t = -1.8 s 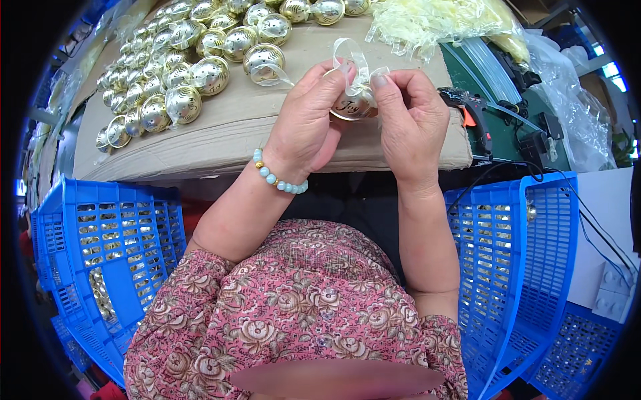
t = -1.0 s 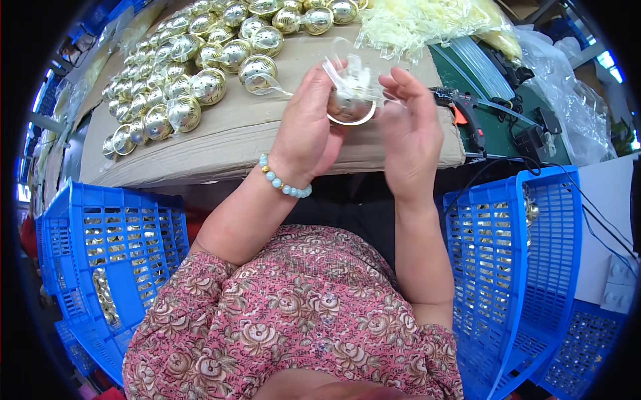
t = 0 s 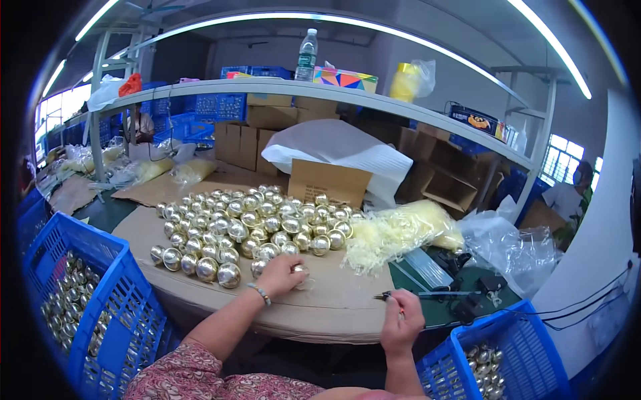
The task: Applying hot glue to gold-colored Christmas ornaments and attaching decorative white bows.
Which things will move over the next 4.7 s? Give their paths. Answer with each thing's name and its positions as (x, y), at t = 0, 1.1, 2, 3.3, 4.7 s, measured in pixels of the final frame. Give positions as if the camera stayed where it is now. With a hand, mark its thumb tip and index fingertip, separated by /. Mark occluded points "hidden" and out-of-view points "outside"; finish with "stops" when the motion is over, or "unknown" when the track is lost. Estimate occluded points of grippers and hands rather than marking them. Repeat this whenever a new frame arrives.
gold ball ornament: (297, 270) (339, 279) (344, 296) (348, 314) (337, 284)
black hot glue gun with orange trigger: (399, 299) (399, 299) (399, 299) hidden (377, 293)
left hand: (306, 273)/(303, 265) (332, 253)/(347, 266) (339, 276)/(352, 283) (361, 302)/(366, 307) (331, 266)/(337, 268)
right hand: (393, 301)/(394, 298) (371, 292)/(368, 288) (354, 297)/(356, 288) (383, 287)/(383, 280) (372, 308)/(383, 293)

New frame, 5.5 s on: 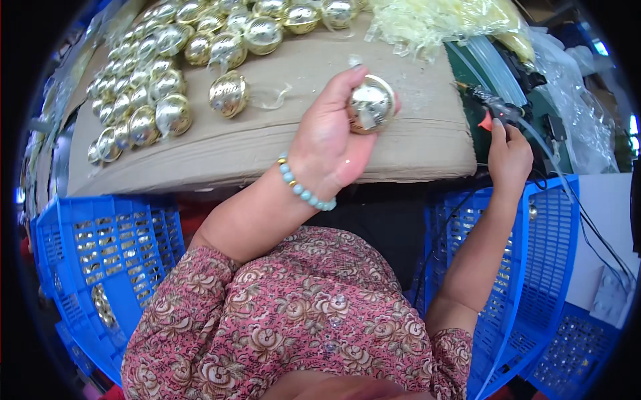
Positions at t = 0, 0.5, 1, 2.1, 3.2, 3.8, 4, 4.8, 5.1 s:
gold ball ornament: (370, 103) (348, 103) (373, 126) (408, 150) (404, 126) (398, 132) (400, 133) (406, 105) (403, 107)
sheer white ribbon bow: hidden (422, 61) (428, 114) (422, 165) (431, 133) (414, 127) (415, 125) (420, 98) (414, 98)
left hand: (355, 70)/(368, 77) (332, 70)/(346, 74) (369, 88)/(386, 99) (423, 123)/(431, 126) (386, 80)/(419, 102) (404, 108)/(408, 98) (400, 106)/(409, 100) (396, 79)/(411, 78) (385, 71)/(404, 70)
right hand: (494, 123)/(496, 130) (421, 65)/(427, 71) (438, 128)/(440, 125) (433, 175)/(436, 168) (435, 142)/(437, 133) (429, 134)/(431, 128) (428, 134)/(431, 131) (430, 135)/(446, 131) (426, 169)/(431, 166)

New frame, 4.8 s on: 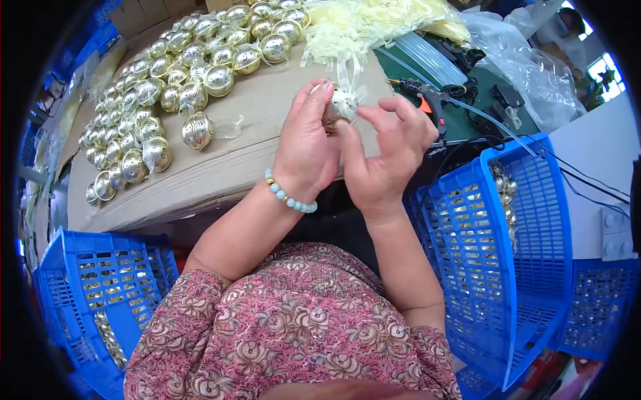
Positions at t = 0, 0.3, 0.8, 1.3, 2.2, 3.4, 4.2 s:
gold ball ornament: (335, 108) (333, 110) (522, 148) hidden hidden hidden hidden
gold ball ornament: hidden hidden hidden (288, 33) (329, 88) (319, 117) (316, 97)
black hot glue gun with orange trigger: (431, 98) (431, 98) (431, 98) (431, 98) (431, 98) hidden (417, 93)
sheer white ribbon bow: (346, 99) (340, 100) (535, 149) hidden hidden hidden hidden
left hand: (320, 89)/(334, 85) (309, 85)/(326, 80) (374, 79)/(384, 73) (287, 59)/(289, 46) (315, 65)/(342, 73) (320, 91)/(332, 97) (304, 72)/(319, 79)
right hand: (355, 124)/(365, 115) (360, 153)/(363, 150) (507, 160)/(549, 155) (531, 184)/(527, 183) (369, 74)/(346, 67) (374, 74)/(373, 66) (420, 116)/(415, 102)

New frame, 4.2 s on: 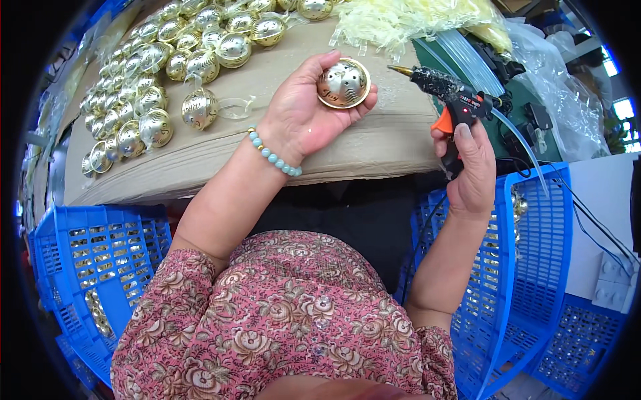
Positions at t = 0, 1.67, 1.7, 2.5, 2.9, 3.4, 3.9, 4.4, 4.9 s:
gold ball ornament: (343, 83) (318, 97) (318, 97) (335, 116) (355, 140) (347, 134) (343, 146) (333, 143) (326, 110)
black hot glue gun with orange trigger: (456, 100) (463, 111) stops
sheer white ribbon bow: hidden (402, 57) (402, 57) (410, 117) (398, 133) (384, 138) (381, 142) (372, 144) (383, 138)
left hand: (333, 53)/(349, 63) (302, 72)/(318, 76) (303, 72)/(319, 75) (320, 82)/(355, 84) (355, 111)/(378, 116) (340, 103)/(367, 106) (347, 123)/(371, 125) (334, 122)/(360, 121) (321, 80)/(346, 83)
right hand: (455, 127)/(451, 108) (410, 55)/(422, 59) (409, 55)/(421, 57) (416, 119)/(417, 109) (413, 135)/(411, 127) (407, 158)/(405, 145) (403, 130)/(389, 123) (387, 128)/(371, 128) (397, 135)/(398, 130)

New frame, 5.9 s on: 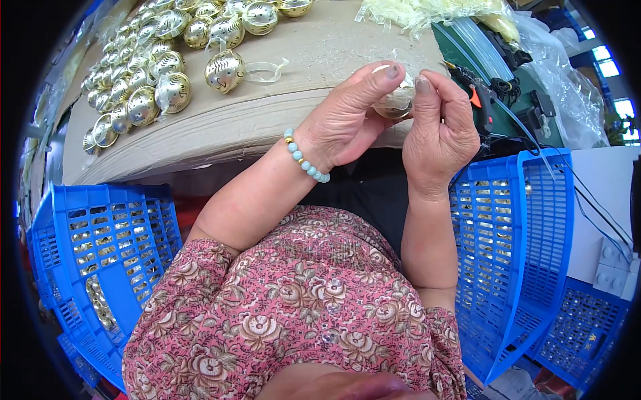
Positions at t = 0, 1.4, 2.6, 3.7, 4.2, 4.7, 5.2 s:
gold ball ornament: (394, 96) (384, 106) hidden hidden hidden hidden hidden
gold ball ornament: (224, 71) (224, 71) (262, 55) (371, 60) (374, 77) (387, 89) (360, 62)
left hand: (394, 66)/(411, 74) (383, 71)/(392, 80) (269, 62)/(257, 40) (359, 26)/(385, 39) (364, 52)/(392, 52) (400, 54)/(408, 70) (363, 31)/(373, 38)
right hand: (419, 83)/(424, 75) (409, 86)/(406, 87) (424, 95)/(442, 76) (418, 45)/(426, 37) (416, 50)/(425, 27) (434, 73)/(455, 46) (476, 96)/(491, 107)

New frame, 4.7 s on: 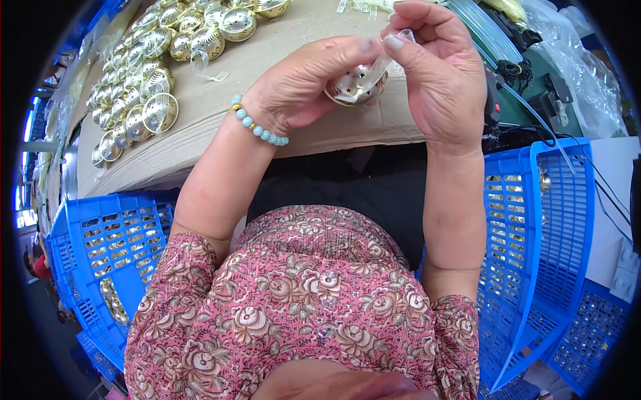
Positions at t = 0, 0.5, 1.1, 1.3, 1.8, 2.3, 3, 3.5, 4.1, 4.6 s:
gold ball ornament: (358, 82) (333, 56) (323, 50) (332, 50) (331, 54) (336, 57) (297, 67) (274, 59) (265, 67) (238, 73)
black hot glue gun with orange trigger: (493, 92) (485, 74) (458, 54) (439, 55) (416, 52) (423, 53) (462, 57) (462, 57) (462, 57) hidden
sheer white ribbon bow: hidden hidden hidden hidden hidden hidden hidden (364, 17) (354, 30) (304, 24)
left hand: (369, 40)/(387, 57) (333, 22)/(348, 28) (314, 20)/(328, 24) (319, 18)/(332, 25) (321, 21)/(331, 26) (328, 24)/(342, 30) (285, 39)/(302, 40) (261, 31)/(280, 29) (251, 40)/(273, 36) (233, 51)/(253, 36)
right hand: (405, 56)/(425, 19) (481, 80)/(500, 92) (469, 84)/(464, 70) (442, 89)/(440, 54) (422, 79)/(419, 57) (427, 78)/(426, 61) (365, 0)/outside (382, 16)/(383, 11) (358, 12)/(359, 7) (318, 29)/(326, 28)

